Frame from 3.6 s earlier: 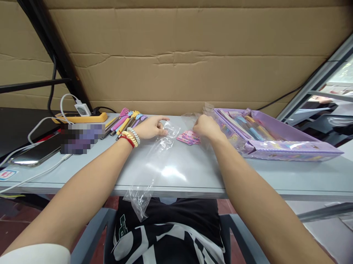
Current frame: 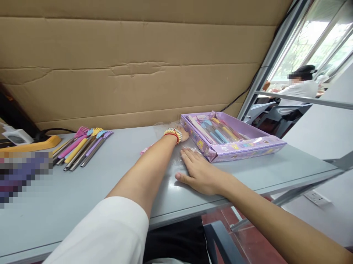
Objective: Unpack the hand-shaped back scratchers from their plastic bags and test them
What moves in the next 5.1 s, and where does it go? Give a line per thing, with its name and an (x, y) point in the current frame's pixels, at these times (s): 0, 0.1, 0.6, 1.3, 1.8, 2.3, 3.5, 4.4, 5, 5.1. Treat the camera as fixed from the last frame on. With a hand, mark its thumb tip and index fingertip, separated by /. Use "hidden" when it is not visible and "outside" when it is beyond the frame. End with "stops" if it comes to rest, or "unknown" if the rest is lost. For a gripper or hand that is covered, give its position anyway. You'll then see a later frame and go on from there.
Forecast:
clear plastic bag: hidden hidden (221, 126) (169, 78) (68, 136) (49, 153) (30, 160) (40, 140) (88, 202) (88, 202)
blue hand-shaped telescopic back scratcher: hidden hidden (224, 129) (184, 84) (118, 133) (107, 135) (111, 133) (135, 118) (139, 112) (138, 114)
light blue handle sleeve: hidden hidden hidden (196, 94) (133, 143) (124, 142) (124, 138) (151, 115) (147, 122) (143, 125)
small pink and purple label card: hidden hidden (212, 115) (155, 66) (70, 121) (38, 125) (41, 129) outside (124, 146) (124, 146)
right hand: (173, 175)/(181, 152) (174, 174)/(182, 148) (218, 122)/(221, 124) (194, 102)/(197, 103) (133, 147)/(138, 148) (144, 147)/(139, 148) (140, 145)/(143, 148) (165, 107)/(166, 112) (153, 123)/(153, 120) (141, 132)/(142, 128)

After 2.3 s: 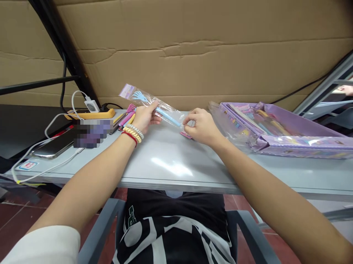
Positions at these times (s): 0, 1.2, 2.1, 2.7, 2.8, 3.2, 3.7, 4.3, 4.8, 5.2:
clear plastic bag: (156, 107) (157, 107) (132, 102) (167, 150) stops
blue hand-shaped telescopic back scratcher: (158, 110) (162, 109) (187, 96) (196, 90) (196, 91) (178, 104) (192, 110) (191, 114) (189, 115) (204, 99)
light blue handle sleeve: (170, 119) (172, 115) (205, 94) (201, 100) (198, 102) (177, 117) (178, 118) hidden hidden hidden
small pink and purple label card: (127, 92) (131, 94) (96, 101) (173, 121) stops
left hand: (160, 99)/(158, 110) (143, 91)/(147, 101) (105, 99)/(108, 98) unknown
right hand: (187, 126)/(182, 126) (185, 123)/(187, 126) (223, 87)/(224, 92) (207, 102)/(208, 99) (195, 109)/(196, 106) (170, 134)/(174, 131) (185, 111)/(184, 111) (192, 100)/(189, 114) (180, 114)/(184, 118) (215, 86)/(220, 95)

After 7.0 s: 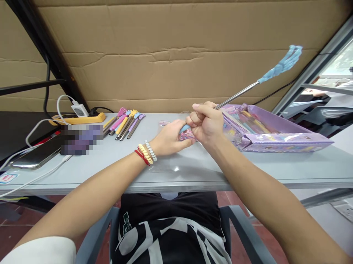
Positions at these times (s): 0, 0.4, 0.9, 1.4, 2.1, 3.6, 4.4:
blue hand-shaped telescopic back scratcher: (237, 95) (235, 93) (255, 87) (227, 81) (257, 94) (272, 99) (257, 83)
light blue handle sleeve: (184, 128) (186, 131) (183, 131) (179, 130) (181, 129) (164, 122) hidden
left hand: (197, 139)/(189, 134) (198, 140)/(188, 132) (203, 140)/(182, 141) (198, 144)/(185, 133) (195, 138)/(183, 135) (177, 123)/(160, 129) (124, 113)/(120, 114)
right hand: (191, 108)/(212, 118) (189, 107)/(210, 118) (189, 111)/(212, 121) (183, 116)/(199, 118) (190, 110)/(211, 122) (258, 90)/(259, 104) (210, 100)/(222, 112)

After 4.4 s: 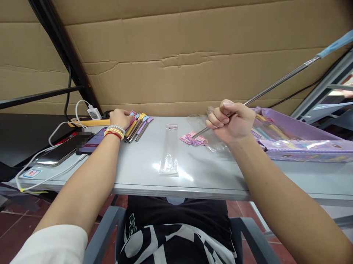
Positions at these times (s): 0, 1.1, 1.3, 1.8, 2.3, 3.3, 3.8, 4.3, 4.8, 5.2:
clear plastic bag: (170, 150) (170, 150) (170, 150) (170, 150) (170, 150) (170, 150) (170, 150) (170, 150) (170, 151) (149, 185)
blue hand-shaped telescopic back scratcher: (273, 87) (253, 102) (221, 105) (192, 122) (183, 127) hidden hidden hidden hidden hidden
small pink and purple label card: (172, 128) (172, 128) (172, 128) (172, 128) (172, 128) (172, 128) (172, 128) (172, 128) (173, 127) (176, 140)
left hand: (134, 116)/(130, 117) (191, 129)/(181, 139) (183, 125)/(167, 134) (176, 128)/(157, 133) (176, 131)/(175, 132) unknown
right hand: (221, 104)/(233, 117) (211, 95)/(203, 126) (243, 85)/(218, 105) (226, 94)/(220, 111) (195, 110)/(198, 118) (184, 116)/(186, 122) (181, 120)/(183, 126) (196, 117)/(193, 126) (182, 142)/(182, 143) (184, 140)/(180, 138)

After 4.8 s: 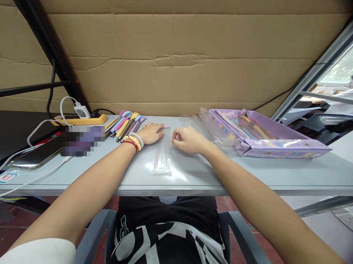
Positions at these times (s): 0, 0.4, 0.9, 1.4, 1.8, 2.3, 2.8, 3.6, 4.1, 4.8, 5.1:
clear plastic bag: (163, 150) (142, 185) (145, 183) (146, 190) (160, 198) (163, 196) (152, 188) (138, 179) (137, 177) (139, 182) (139, 185)
small pink and purple label card: (166, 127) (169, 139) (168, 140) (168, 141) (167, 141) (168, 137) (169, 136) (170, 136) (183, 123) hidden hidden
left hand: (164, 132)/(164, 125) (162, 135)/(169, 129) (165, 140)/(170, 133) (165, 141)/(169, 134) (164, 133)/(170, 126) (168, 129)/(170, 120) (170, 139)/(172, 125) (168, 142)/(173, 130) (161, 142)/(168, 132) (167, 141)/(172, 129) (170, 140)/(173, 129)
right hand: (174, 141)/(175, 142) (177, 140)/(173, 137) (172, 144)/(169, 135) (175, 139)/(168, 133) (175, 134)/(171, 128) (172, 136)/(171, 134) (172, 134)/(176, 136) (175, 136)/(176, 139) (183, 125)/(186, 127) (173, 136)/(172, 129) (174, 139)/(170, 126)

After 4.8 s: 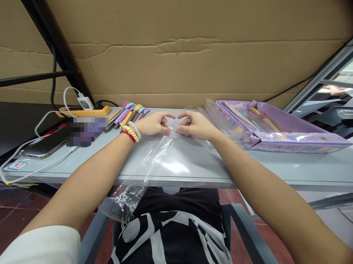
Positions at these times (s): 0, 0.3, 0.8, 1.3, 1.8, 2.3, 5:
clear plastic bag: (143, 172) (143, 175) (170, 132) (177, 106) (202, 118) (206, 120) (208, 125)
left hand: (170, 133)/(176, 120) (174, 132)/(177, 121) (146, 104)/(145, 94) (146, 96)/(140, 87) (154, 107)/(150, 100) (158, 111)/(154, 105) (167, 134)/(162, 135)
right hand: (177, 127)/(176, 121) (178, 131)/(174, 118) (168, 140)/(173, 113) (185, 126)/(184, 112) (207, 123)/(207, 117) (203, 120)/(209, 119) unknown

